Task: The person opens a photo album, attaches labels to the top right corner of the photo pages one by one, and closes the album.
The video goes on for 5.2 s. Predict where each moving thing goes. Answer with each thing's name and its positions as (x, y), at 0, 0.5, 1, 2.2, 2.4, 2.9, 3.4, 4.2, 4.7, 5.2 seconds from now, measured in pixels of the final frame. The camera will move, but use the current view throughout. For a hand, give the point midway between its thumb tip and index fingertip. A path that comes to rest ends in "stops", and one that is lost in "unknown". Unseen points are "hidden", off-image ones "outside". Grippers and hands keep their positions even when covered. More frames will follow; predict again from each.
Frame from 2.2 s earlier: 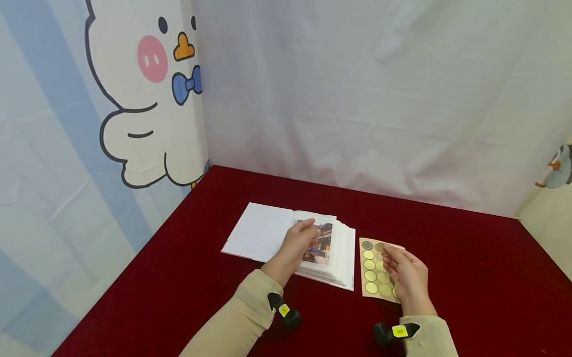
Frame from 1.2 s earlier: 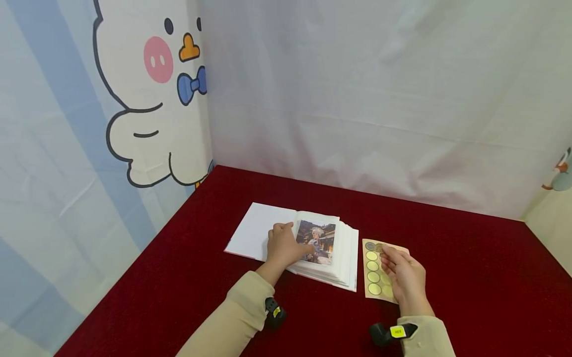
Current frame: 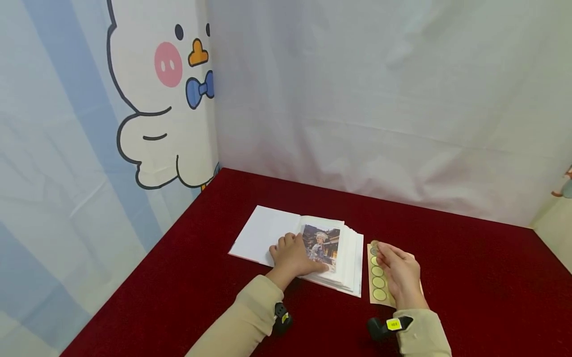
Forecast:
round gold sticker: (374, 244) (365, 238) (357, 232) (344, 223) (344, 223) (341, 224) (338, 226) stops
right hand: (371, 239) (361, 233) (353, 226) (340, 219) (339, 219) (337, 221) (335, 222) (331, 223) (332, 228) (332, 230)

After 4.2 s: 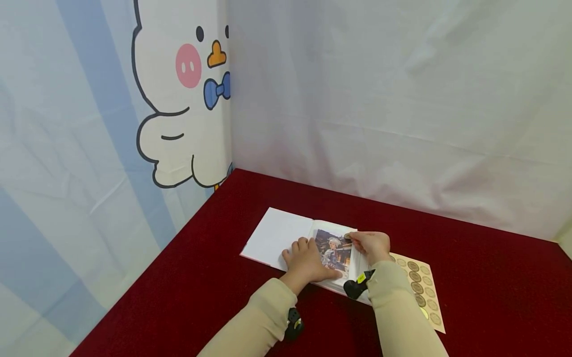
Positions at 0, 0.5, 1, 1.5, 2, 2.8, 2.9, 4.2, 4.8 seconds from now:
right hand: (343, 230) (343, 235) (343, 237) (346, 236) (351, 234) (349, 246) (349, 248) (348, 252) (347, 252)

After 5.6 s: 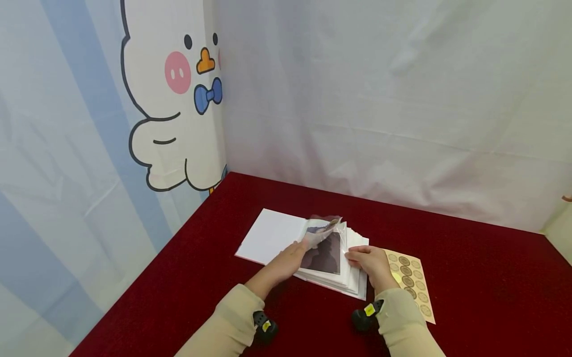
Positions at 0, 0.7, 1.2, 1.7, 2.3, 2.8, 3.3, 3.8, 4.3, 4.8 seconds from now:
left hand: (301, 237) (295, 233) (282, 233) (274, 232) (266, 234) (257, 239) (245, 239) (237, 234) (256, 229) (272, 228)
right hand: (341, 248) (340, 248) (341, 248) (341, 248) (341, 247) (341, 246) (341, 246) (341, 246) (351, 245) (360, 243)

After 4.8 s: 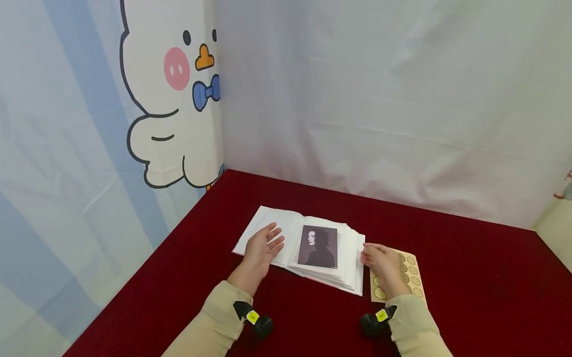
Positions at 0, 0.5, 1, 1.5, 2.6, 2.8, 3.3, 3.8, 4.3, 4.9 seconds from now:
left hand: (270, 226) (285, 225) (297, 224) (308, 227) (330, 234) (334, 236) (341, 238) (348, 241) (359, 248) (366, 254)
right hand: (357, 242) (367, 241) (374, 241) (385, 241) (401, 243) (404, 244) (411, 247) (417, 250) (425, 255) (430, 259)

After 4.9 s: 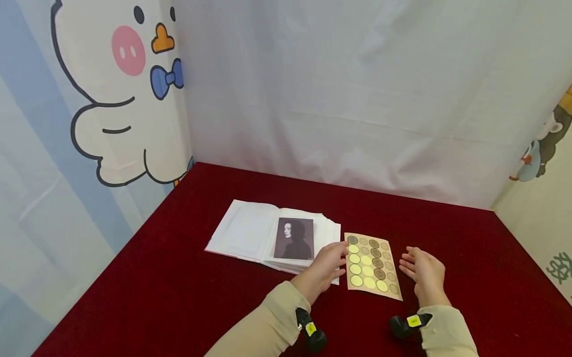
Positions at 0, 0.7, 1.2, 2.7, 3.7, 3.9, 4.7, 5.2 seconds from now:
sheet of round gold stickers: (371, 265) (373, 261) (373, 261) (370, 238) (368, 233) (368, 238) (365, 244) (366, 238)
left hand: (342, 244) (344, 245) (351, 254) (345, 241) (346, 234) stops
right hand: (401, 244) (398, 249) (397, 249) (379, 240) (368, 239) stops

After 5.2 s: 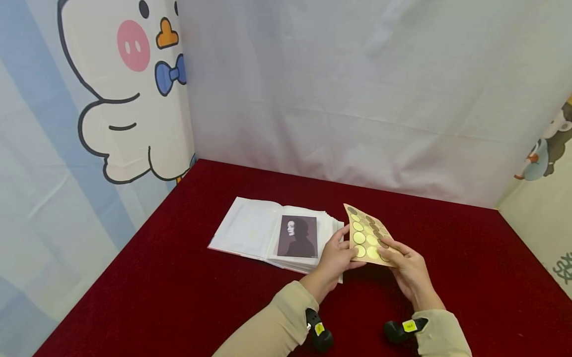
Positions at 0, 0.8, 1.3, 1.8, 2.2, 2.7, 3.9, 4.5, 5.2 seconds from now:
sheet of round gold stickers: (369, 237) (370, 246) (371, 244) (370, 239) (371, 240) (371, 244) (379, 254) (375, 260) (372, 262)
left hand: (347, 235) (347, 236) (349, 237) (348, 236) (349, 237) (346, 246) (353, 250) (350, 254) (348, 248)
right hand: (370, 239) (373, 241) (376, 239) (372, 239) (374, 237) (380, 237) (392, 233) (388, 235) (387, 239)

